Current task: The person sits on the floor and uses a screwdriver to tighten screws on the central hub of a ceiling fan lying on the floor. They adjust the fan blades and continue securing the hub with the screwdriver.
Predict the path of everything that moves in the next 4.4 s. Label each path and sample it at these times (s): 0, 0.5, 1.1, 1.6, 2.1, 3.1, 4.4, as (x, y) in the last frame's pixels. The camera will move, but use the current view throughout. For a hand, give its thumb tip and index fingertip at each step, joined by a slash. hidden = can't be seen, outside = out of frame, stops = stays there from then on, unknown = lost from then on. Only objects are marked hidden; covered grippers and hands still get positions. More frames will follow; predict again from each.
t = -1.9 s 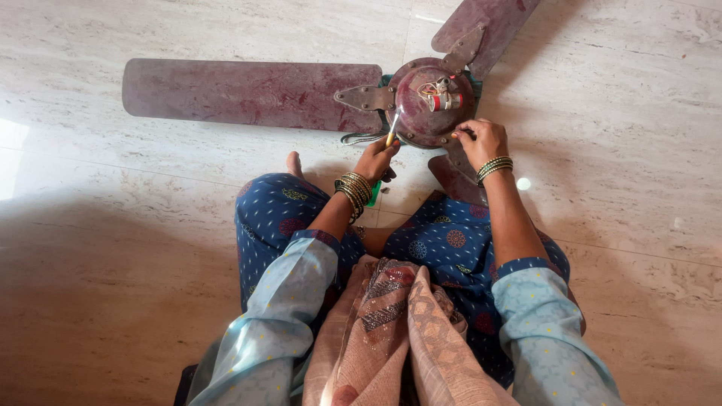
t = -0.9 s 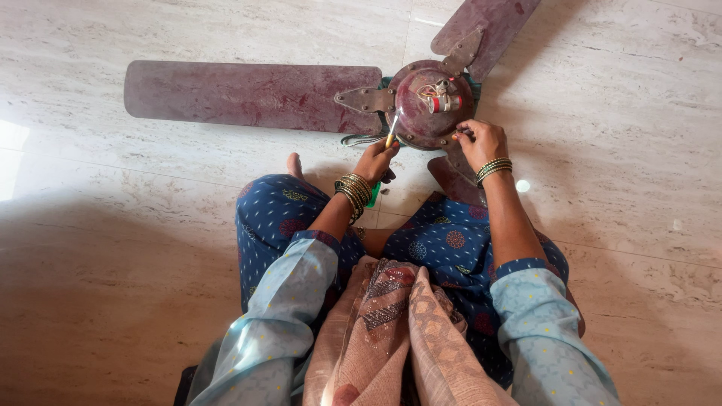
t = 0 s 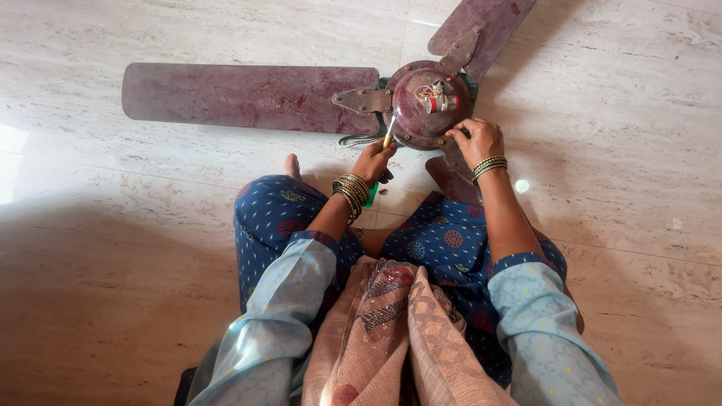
right hand: (448, 132)/(458, 130) (458, 136)/(454, 130) (460, 135)/(452, 131) (456, 133)/(452, 129) (459, 133)/(454, 128) (455, 135)/(454, 128) (404, 181)/(404, 174)

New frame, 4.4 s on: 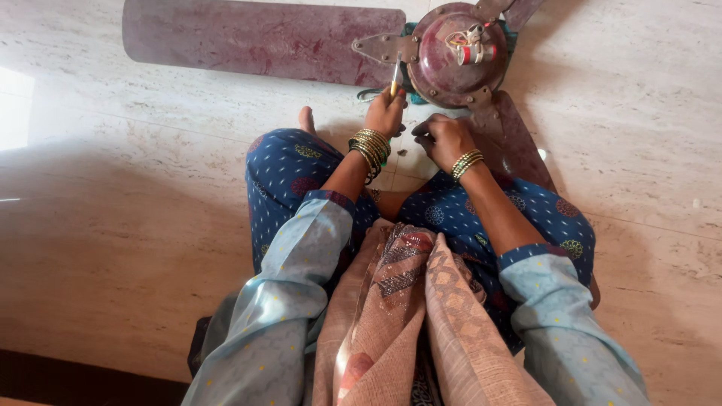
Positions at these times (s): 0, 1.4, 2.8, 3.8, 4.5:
yellow-handled screwdriver: (394, 85) (466, 156) (451, 123) (458, 129) (459, 130)
small metal screw: hidden (512, 124) (500, 90) (516, 113) (494, 97)
left hand: (402, 91)/(402, 95) (467, 167)/(465, 162) (456, 139)/(458, 137) (466, 142)/(465, 134) (465, 145)/(467, 132)
right hand: (419, 139)/(419, 131) (516, 127)/(518, 126) (506, 92)/(503, 84) (524, 111)/(521, 108) (498, 97)/(498, 94)

